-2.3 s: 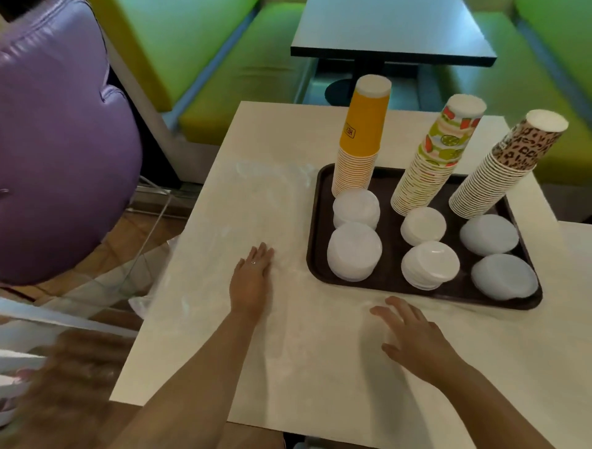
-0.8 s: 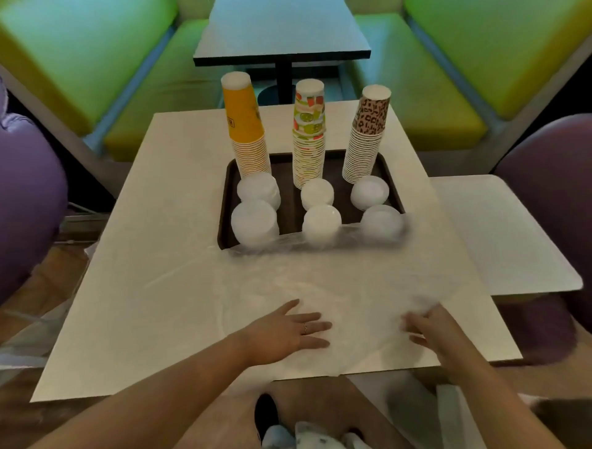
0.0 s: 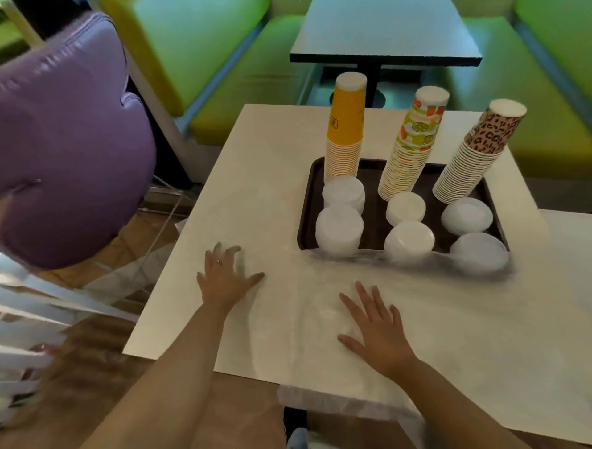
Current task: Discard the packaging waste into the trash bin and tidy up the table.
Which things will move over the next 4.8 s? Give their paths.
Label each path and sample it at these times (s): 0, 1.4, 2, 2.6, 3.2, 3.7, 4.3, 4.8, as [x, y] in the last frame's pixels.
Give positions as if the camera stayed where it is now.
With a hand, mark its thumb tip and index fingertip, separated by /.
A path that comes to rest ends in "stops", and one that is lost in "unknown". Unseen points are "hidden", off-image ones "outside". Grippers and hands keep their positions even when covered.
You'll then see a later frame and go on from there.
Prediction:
clear plastic packaging: [393, 329] [423, 334] [440, 346] [453, 348] [430, 342] [448, 350] [488, 359] [513, 391]
small clear plastic wrapper: [231, 259] [325, 181] [409, 222] [402, 324] hidden hidden hidden hidden
left hand: [261, 272]/[236, 249] [353, 234]/[287, 195] [388, 303]/[397, 300] [438, 431]/[413, 336] [339, 331]/[288, 320] [364, 343]/[363, 341] [379, 391]/[353, 318] [463, 364]/[472, 343]
right hand: [336, 331]/[343, 288] [393, 335]/[400, 297] [465, 298]/[457, 281] [532, 357]/[544, 311] [428, 378]/[425, 332] [394, 447]/[422, 348] [548, 405]/[522, 385] [558, 395]/[554, 387]

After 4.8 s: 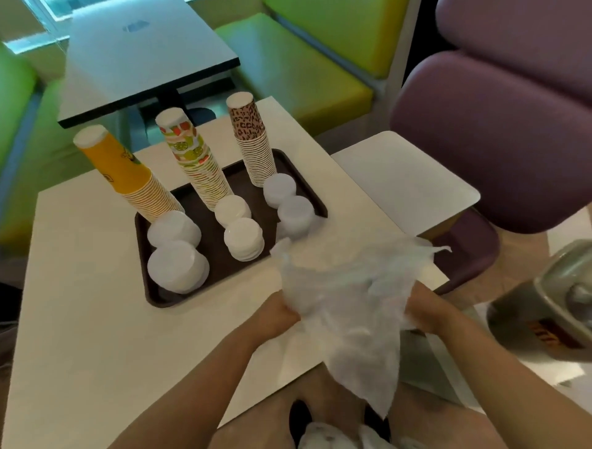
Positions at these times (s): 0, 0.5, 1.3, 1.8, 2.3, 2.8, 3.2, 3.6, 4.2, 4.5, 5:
clear plastic packaging: [352, 305] [328, 277] [333, 272] [346, 279] [334, 283] [349, 260] [427, 249] [570, 258] outside [569, 309] hidden
left hand: [315, 311]/[317, 290] [302, 294]/[295, 301] [304, 316]/[287, 235] [347, 333]/[353, 289] [327, 290]/[306, 259] [345, 277]/[344, 237] [410, 252]/[408, 233] [546, 244]/[542, 233] [567, 306]/outside [563, 309]/[585, 302] [562, 315]/[552, 318]
right hand: [373, 288]/[365, 286] [358, 285]/[380, 244] [364, 293]/[356, 293] [363, 299]/[379, 261] [343, 283]/[366, 253] [365, 266]/[370, 231] [434, 267]/[444, 259] [560, 273]/outside outside [590, 319]/[582, 323] [564, 309]/[552, 307]

